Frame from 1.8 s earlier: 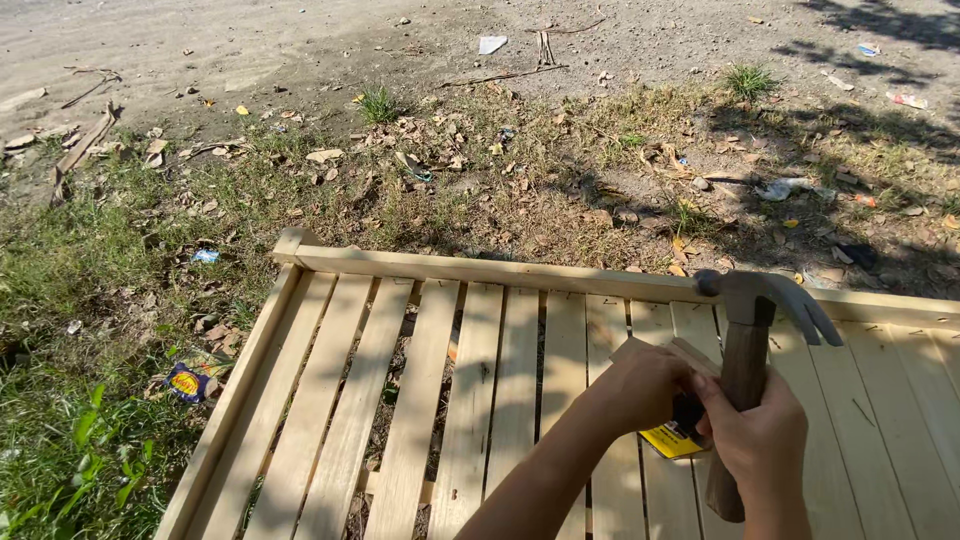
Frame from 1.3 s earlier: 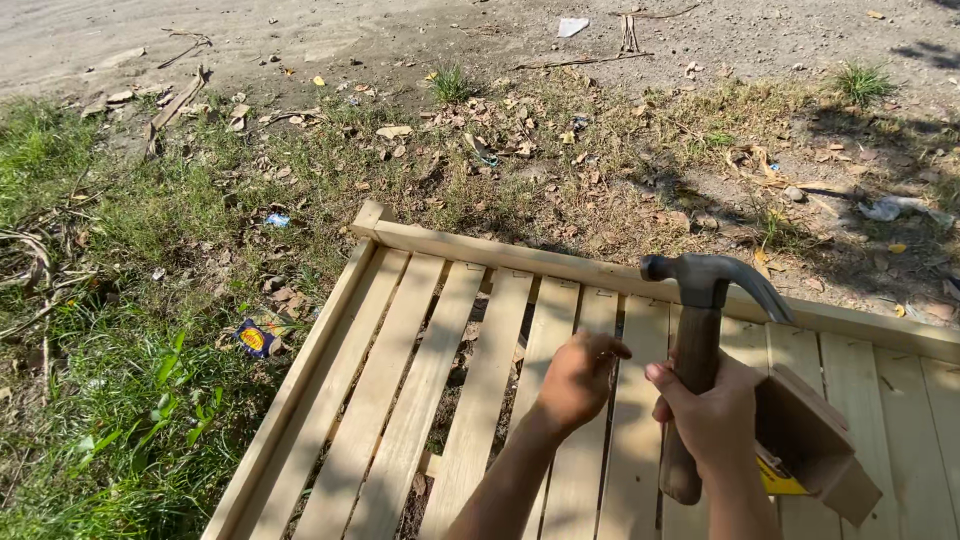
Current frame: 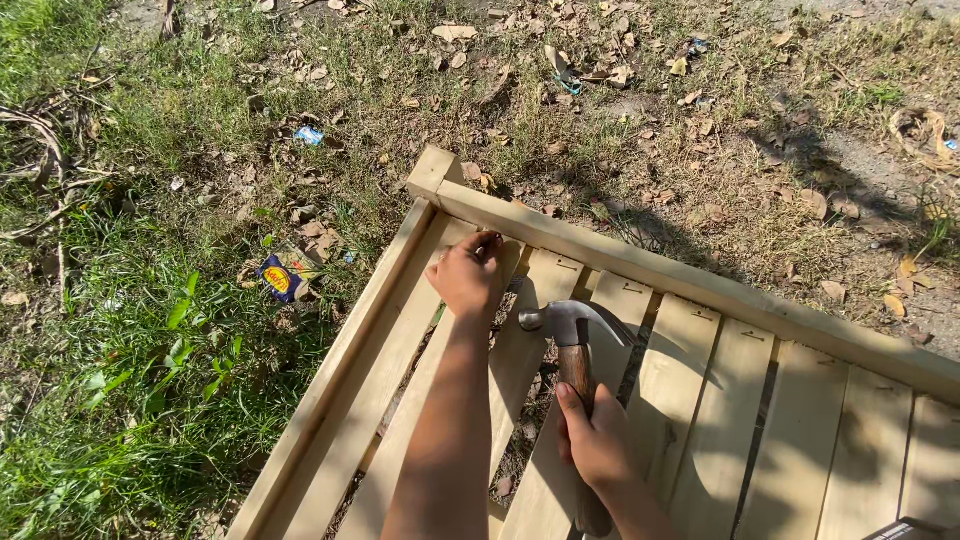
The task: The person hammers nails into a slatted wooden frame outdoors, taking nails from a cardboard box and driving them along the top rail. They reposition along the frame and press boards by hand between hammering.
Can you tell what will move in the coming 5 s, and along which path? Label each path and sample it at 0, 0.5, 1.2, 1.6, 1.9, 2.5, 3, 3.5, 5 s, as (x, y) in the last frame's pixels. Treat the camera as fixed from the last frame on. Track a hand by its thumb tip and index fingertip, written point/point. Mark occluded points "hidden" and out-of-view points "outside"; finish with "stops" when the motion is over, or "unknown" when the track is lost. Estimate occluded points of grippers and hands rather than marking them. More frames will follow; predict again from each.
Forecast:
claw hammer with wooden handle: (576, 378) (577, 340) (542, 276) (539, 268) (530, 279) outside outside outside (582, 433)
left hand: (491, 258)/(494, 238) (501, 250)/(497, 243) (499, 253)/(499, 239) (458, 255)/(442, 236) (457, 254)/(443, 236) (839, 393)/(872, 406) outside outside/(914, 527) (437, 273)/(430, 272)
right hand: (561, 386)/(569, 411) (565, 351)/(574, 373) (530, 283)/(554, 289) (528, 283)/(552, 287) (513, 286)/(543, 295) outside outside/(956, 473) outside (567, 458)/(576, 464)

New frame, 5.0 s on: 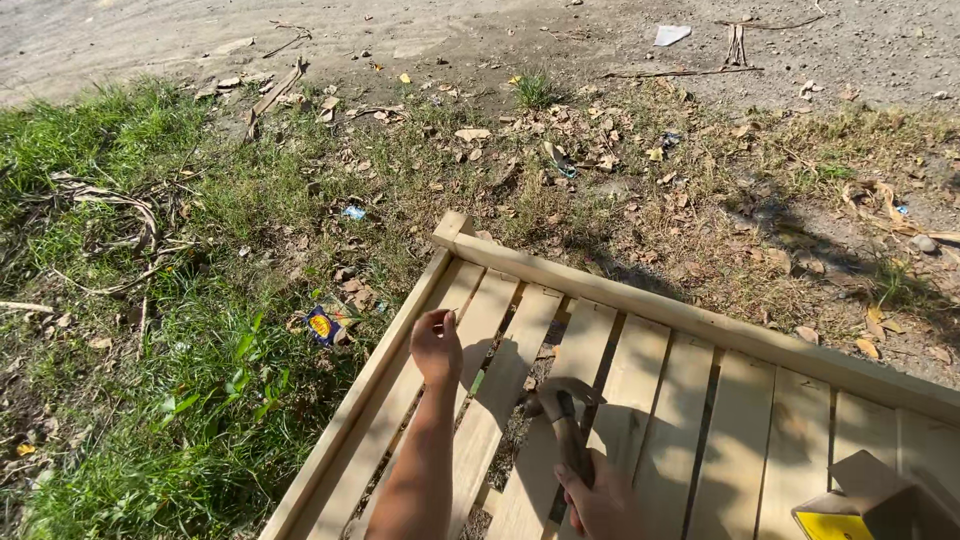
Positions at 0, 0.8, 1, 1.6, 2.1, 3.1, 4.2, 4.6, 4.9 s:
claw hammer with wooden handle: (570, 442) (602, 494) (611, 496) (608, 500) (612, 490) (597, 487) (538, 305) (508, 292) (521, 305)
small metal nail: (447, 315) hidden hidden hidden hidden hidden (471, 279) stops
left hand: (450, 306)/(445, 307) (467, 280)/(462, 277) (472, 279)/(465, 273) (472, 282)/(465, 279) (473, 287)/(474, 285) (472, 277)/(468, 271) (476, 280)/(458, 269) (478, 276)/(459, 267) (483, 275)/(461, 267)
right hand: (557, 462)/(566, 472) (582, 501)/(599, 488) (590, 511)/(606, 502) (586, 510)/(601, 498) (585, 503)/(592, 502) (577, 503)/(592, 492) (519, 310)/(542, 320) (491, 301)/(511, 305) (504, 314)/(525, 319)

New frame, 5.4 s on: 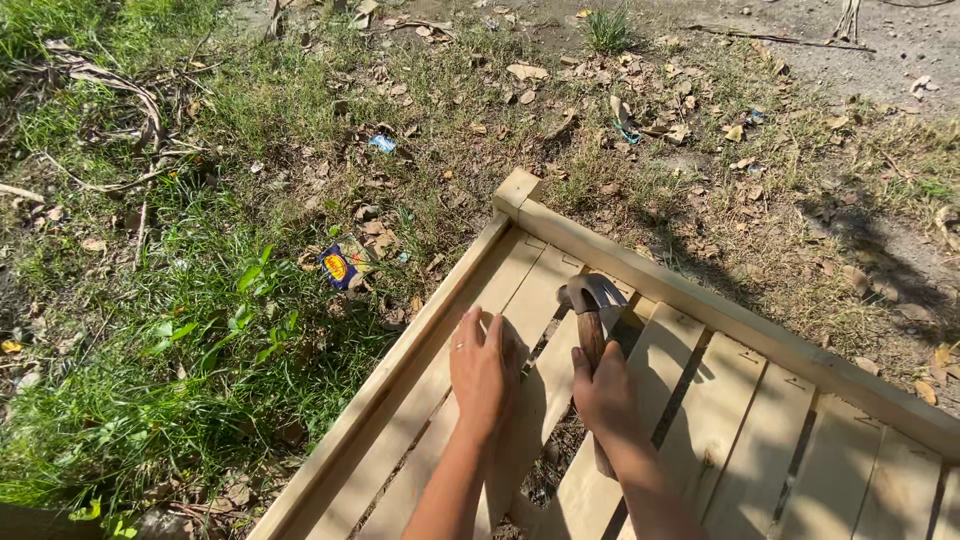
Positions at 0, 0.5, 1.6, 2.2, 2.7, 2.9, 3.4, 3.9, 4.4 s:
claw hammer with wooden handle: (593, 345) (601, 301) (566, 260) (646, 382) (646, 382) (646, 382) (639, 380) (638, 358) (571, 296)
pale wooden slat: (447, 435) (478, 426) (509, 375) stops
left hand: (509, 348)/(494, 315) (539, 376)/(504, 343) (499, 347)/(478, 299) (488, 345)/(417, 290) (483, 339)/(429, 297) (494, 344)/(432, 276) (500, 325)/(437, 280) (497, 325)/(491, 277) (503, 314)/(491, 276)
right hand: (578, 348)/(597, 353) (584, 303)/(596, 326) (554, 265)/(567, 280) (550, 336)/(558, 317) (441, 297)/(444, 285) (451, 296)/(453, 289) (622, 372)/(666, 350) (622, 354)/(619, 371) (554, 280)/(556, 305)

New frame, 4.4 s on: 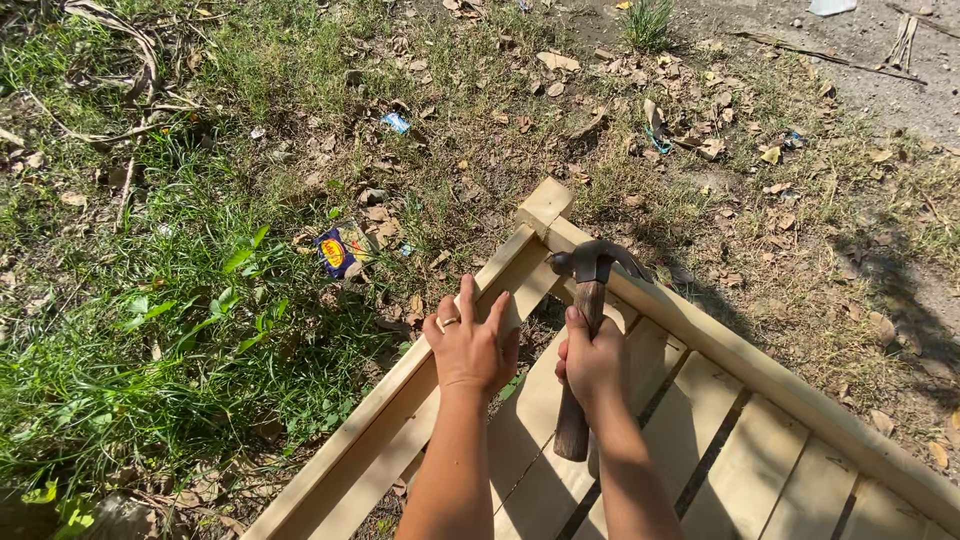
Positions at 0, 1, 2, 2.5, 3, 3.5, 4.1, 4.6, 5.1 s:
claw hammer with wooden handle: (586, 322) (593, 308) (583, 356) (544, 329) (544, 329) (590, 357) (607, 302) (598, 290) (613, 287)
left hand: (511, 335)/(503, 293) (512, 335)/(504, 291) (499, 326)/(505, 286) (519, 355)/(509, 285) (519, 360)/(509, 290) (516, 350)/(509, 285) (517, 329)/(510, 287) stops
right hand: (573, 307)/(571, 334) (575, 295)/(578, 317) (575, 362)/(601, 345) (548, 255)/(558, 260) (554, 254)/(557, 257) (575, 380)/(609, 341) (587, 323)/(603, 331) (581, 306)/(601, 320) (595, 309)/(614, 316)

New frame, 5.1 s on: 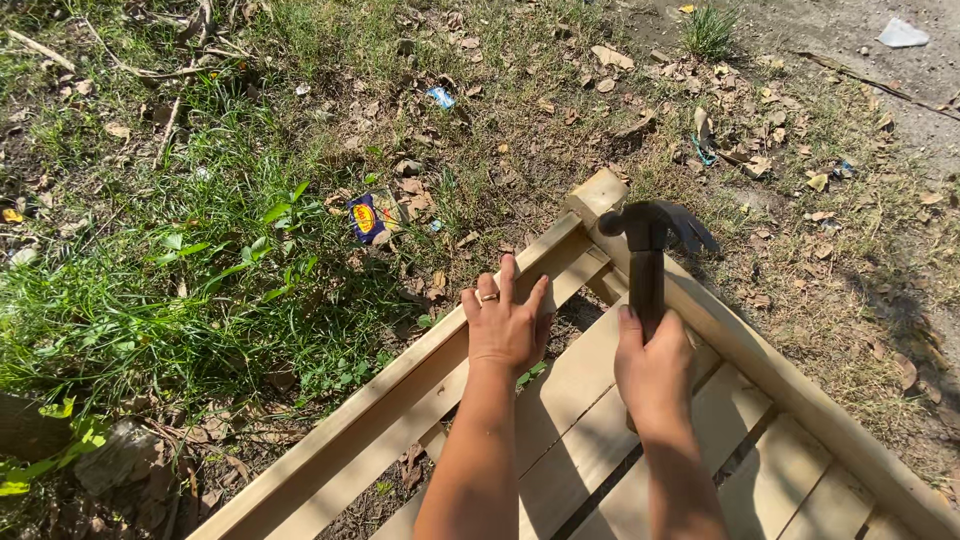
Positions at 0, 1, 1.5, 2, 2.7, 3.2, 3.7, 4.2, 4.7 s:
claw hammer with wooden handle: (646, 293) (691, 291) (689, 284) (673, 281) (654, 333) (687, 413) (672, 415) (740, 437) outside
pale wooden slat: (552, 408) (552, 408) (552, 408) (552, 408) (552, 408) (504, 434) (569, 387) (506, 433) (524, 420)
left hand: (543, 315)/(542, 274) (548, 319)/(529, 286) (547, 318)/(525, 287) (547, 316)/(524, 284) (559, 322)/(545, 289) (618, 309)/(578, 305) (611, 290)/(573, 287) (599, 336)/(586, 303) (724, 431)/(760, 387)
right hand: (628, 311)/(644, 321) (659, 325)/(673, 337) (651, 317)/(672, 319) (632, 302)/(657, 312) (640, 354)/(665, 368) (674, 416)/(699, 420) (666, 435)/(703, 427) (722, 444)/(714, 457) outside

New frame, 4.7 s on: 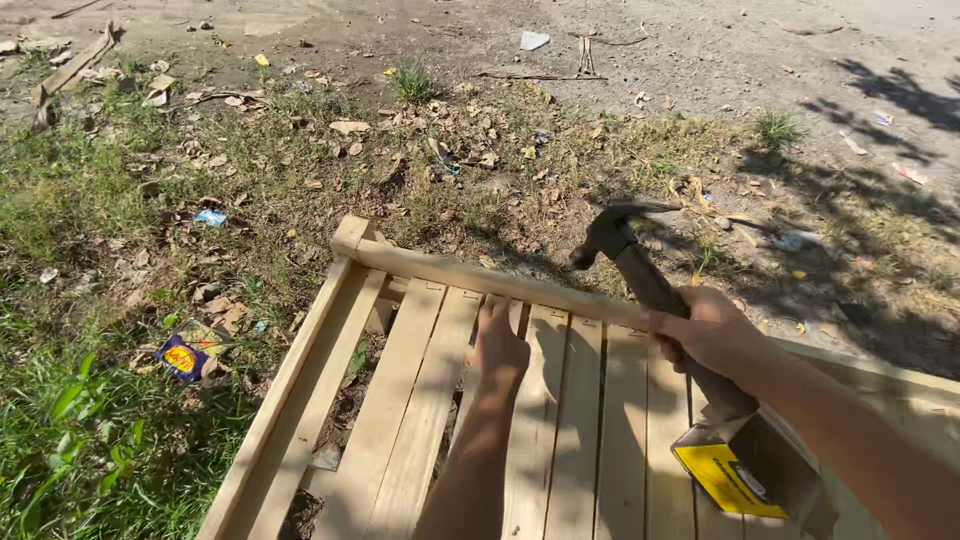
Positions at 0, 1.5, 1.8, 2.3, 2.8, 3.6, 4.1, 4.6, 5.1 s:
claw hammer with wooden handle: (660, 300) (908, 493) outside outside outside outside outside outside outside
cardboard box of nails: (750, 468) outside outside outside outside outside stops
left hand: (508, 328)/(507, 288) (862, 519)/(857, 439) (936, 537)/(957, 466) outside outside outside (927, 516)/(918, 512) outside outside
right hand: (640, 316)/(652, 328) (862, 496)/(885, 505) (916, 514)/(911, 525) outside outside outside outside outside outside

